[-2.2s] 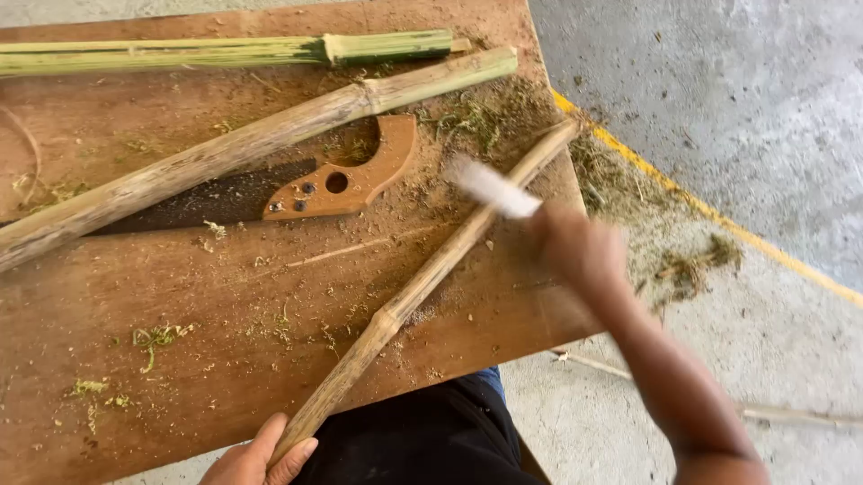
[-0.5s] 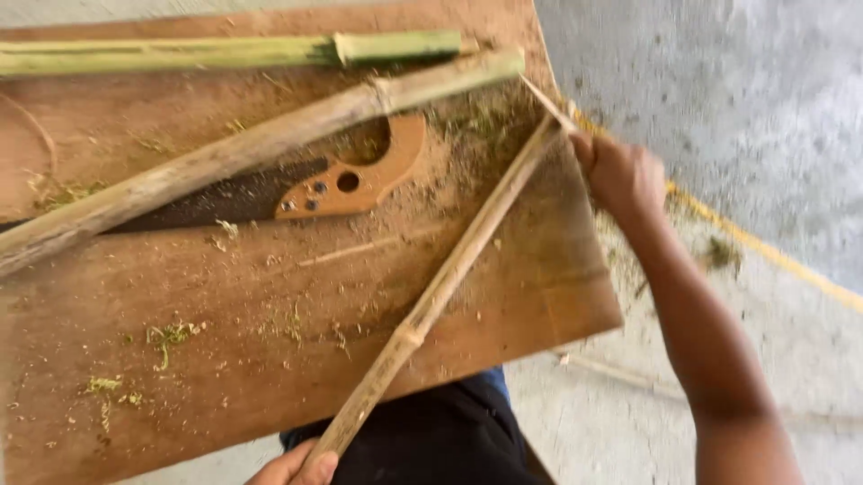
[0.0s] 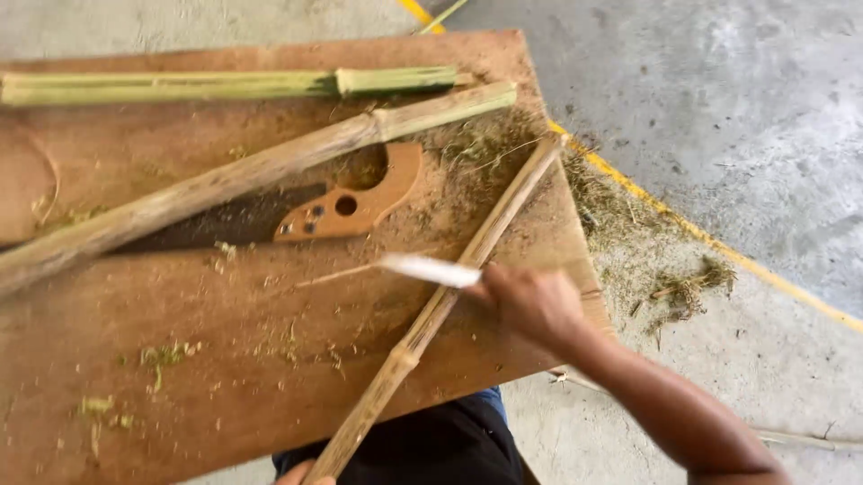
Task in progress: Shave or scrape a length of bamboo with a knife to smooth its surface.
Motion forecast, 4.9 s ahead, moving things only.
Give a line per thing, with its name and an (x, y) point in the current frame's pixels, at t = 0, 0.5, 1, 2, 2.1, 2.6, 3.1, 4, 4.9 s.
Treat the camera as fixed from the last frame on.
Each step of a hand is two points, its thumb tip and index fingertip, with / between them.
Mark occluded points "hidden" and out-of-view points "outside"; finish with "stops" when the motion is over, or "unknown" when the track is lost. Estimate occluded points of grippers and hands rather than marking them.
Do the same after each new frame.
short tan bamboo stick: (403, 357) (404, 342) (413, 342) (412, 345) (403, 346) (403, 313) (412, 309) (417, 302) (414, 310)
small knife with dark handle: (462, 278) (556, 148) (493, 238) (510, 229) (506, 237) (529, 213) (498, 244) (471, 260) (499, 237)
left hand: (328, 474)/(329, 459) (333, 477)/(343, 464) (334, 461)/(343, 456) outside/(318, 457) (321, 477)/(303, 443) (300, 426)/(269, 422) (321, 412)/(287, 417) (325, 405)/(289, 421) (319, 407)/(281, 428)
right hand: (493, 285)/(509, 288) (554, 181)/(574, 202) (517, 254)/(532, 259) (522, 245)/(540, 251) (515, 254)/(530, 260) (538, 231)/(559, 244) (557, 214)/(569, 236) (484, 276)/(506, 280) (566, 203)/(572, 219)

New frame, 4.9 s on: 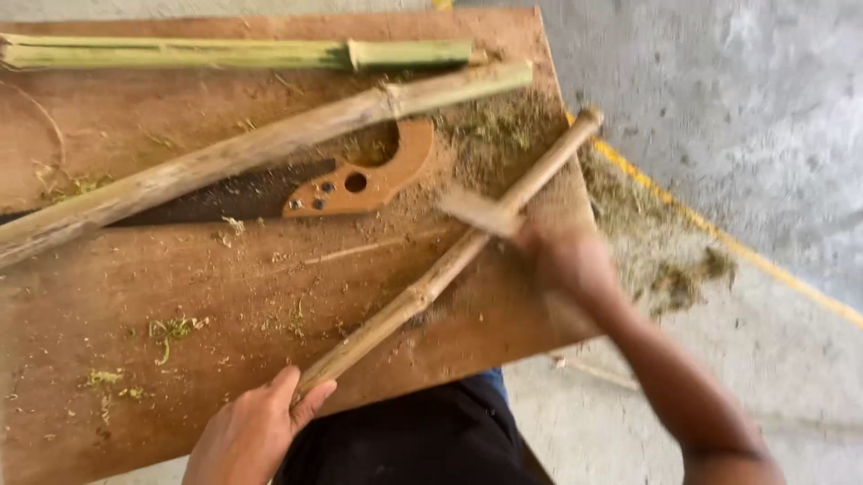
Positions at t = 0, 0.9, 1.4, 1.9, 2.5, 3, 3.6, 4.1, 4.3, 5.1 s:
short tan bamboo stick: (419, 295) (417, 282) (433, 270) (426, 270) (427, 274) (431, 263) (430, 269) (431, 277) (437, 272) (425, 282)
small knife with dark handle: (503, 225) (584, 124) (583, 119) (525, 169) (457, 260) (538, 175) (469, 246) (574, 160) (489, 248) (574, 148)
left hand: (325, 388)/(287, 409) (314, 362)/(282, 359) (331, 392)/(291, 369) (332, 377)/(300, 373) (339, 378)/(304, 383) (338, 367)/(300, 376) (336, 375)/(301, 381) (338, 381)/(305, 388) (344, 382)/(310, 385) (331, 392)/(300, 393)
right hand: (571, 192)/(576, 208) (597, 147)/(608, 169) (592, 135)/(604, 158) (539, 188)/(553, 205) (465, 278)/(491, 282) (506, 257)/(521, 265) (493, 257)/(514, 269) (582, 181)/(594, 194) (506, 263)/(519, 270) (588, 169)/(598, 200)

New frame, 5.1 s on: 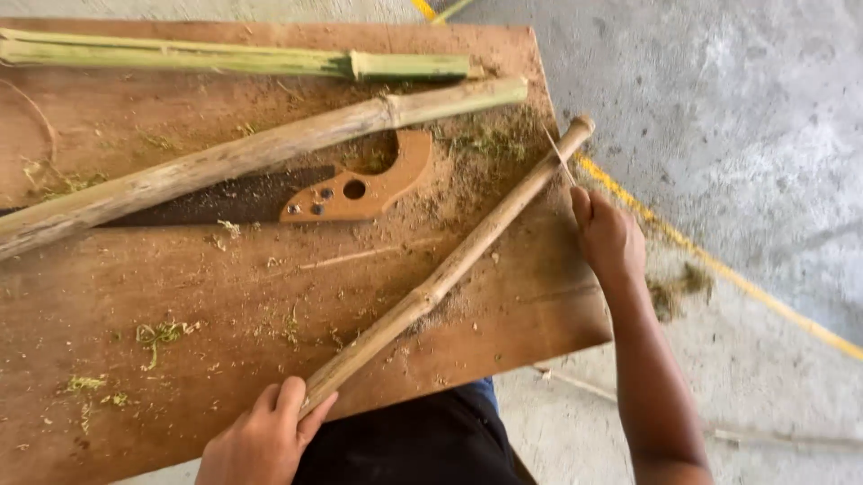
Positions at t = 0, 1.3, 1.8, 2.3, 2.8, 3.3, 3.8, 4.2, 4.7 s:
short tan bamboo stick: (423, 299) (366, 356) (369, 350) (369, 347) (372, 343) (363, 345) (371, 349) (372, 359) (381, 352)
small knife with dark handle: (568, 174) (500, 268) (568, 191) (539, 208) (470, 278) (549, 201) (534, 222) (629, 199) (549, 218)
left hand: (327, 408)/(296, 409) (339, 395)/(304, 390) (341, 392)/(303, 392) (344, 388)/(307, 383) (347, 381)/(310, 384) (345, 384)/(307, 385) (348, 378)/(308, 379) (348, 385)/(310, 391) (353, 391)/(314, 388)
right hand: (581, 194)/(590, 224) (519, 276)/(523, 273) (574, 205)/(579, 233) (556, 219)/(565, 240) (487, 291)/(501, 290) (521, 266)/(532, 254) (563, 245)/(569, 243) (630, 200)/(644, 226) (578, 235)/(583, 242)

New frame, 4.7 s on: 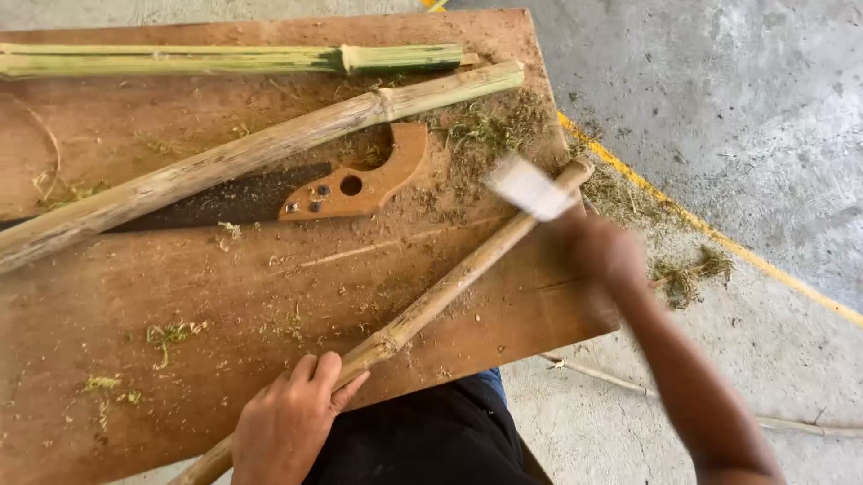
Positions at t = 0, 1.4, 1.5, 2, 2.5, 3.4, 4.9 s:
short tan bamboo stick: (384, 344) (390, 350) (392, 344) (390, 347) (393, 344) (396, 344) (400, 350)
small knife with dark handle: (550, 203) (555, 206) (496, 249) (579, 195) (495, 244) (620, 191) (572, 191)
left hand: (357, 382)/(319, 380) (361, 379)/(334, 365) (362, 383)/(336, 374) (357, 380)/(330, 377) (356, 376)/(331, 374) (368, 382)/(337, 376) (373, 380)/(345, 374)
right hand: (580, 220)/(586, 227) (584, 229)/(598, 235) (537, 250)/(550, 247) (586, 209)/(605, 230) (549, 230)/(568, 238) (626, 197)/(634, 230) (585, 207)/(614, 228)

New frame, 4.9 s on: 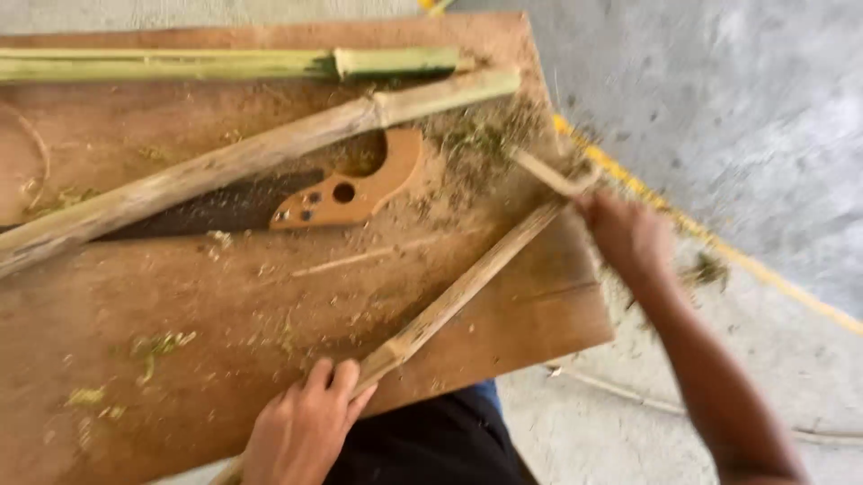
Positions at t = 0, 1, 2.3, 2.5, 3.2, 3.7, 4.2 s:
short tan bamboo stick: (395, 352) (392, 342) (393, 342) (390, 347) (389, 339) stops
small knife with dark handle: (565, 187) (573, 176) (497, 255) (563, 183) (576, 174) (465, 269) (583, 147)
right hand: (578, 203)/(607, 224) (575, 196)/(595, 222) (575, 220)/(584, 221) (587, 199)/(604, 208) (584, 190)/(602, 214) (479, 286)/(508, 291) (566, 234)/(581, 241)

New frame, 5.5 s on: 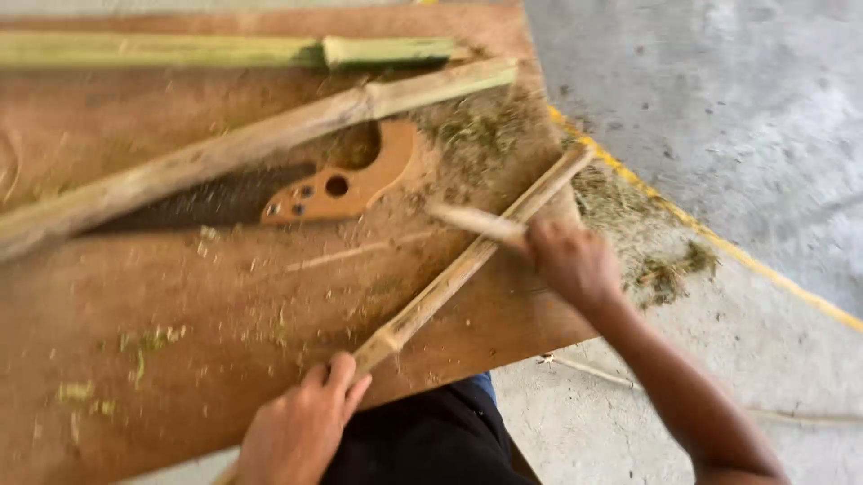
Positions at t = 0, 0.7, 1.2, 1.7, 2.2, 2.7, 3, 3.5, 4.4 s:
short tan bamboo stick: (388, 339) (388, 344) (384, 345) (384, 355) (385, 344) (380, 353) (381, 356) (389, 348) (391, 338)
small knife with dark handle: (510, 233) (659, 140) (493, 252) (547, 193) (574, 181) (513, 246) (545, 210) (475, 274) (564, 173)
right hand: (531, 238)/(556, 227) (658, 187)/(669, 203) (527, 268)/(533, 266) (572, 213)/(583, 232) (584, 206)/(600, 227) (585, 210)/(597, 236) (563, 227)/(578, 243) (536, 253)/(546, 258) (570, 190)/(582, 219)

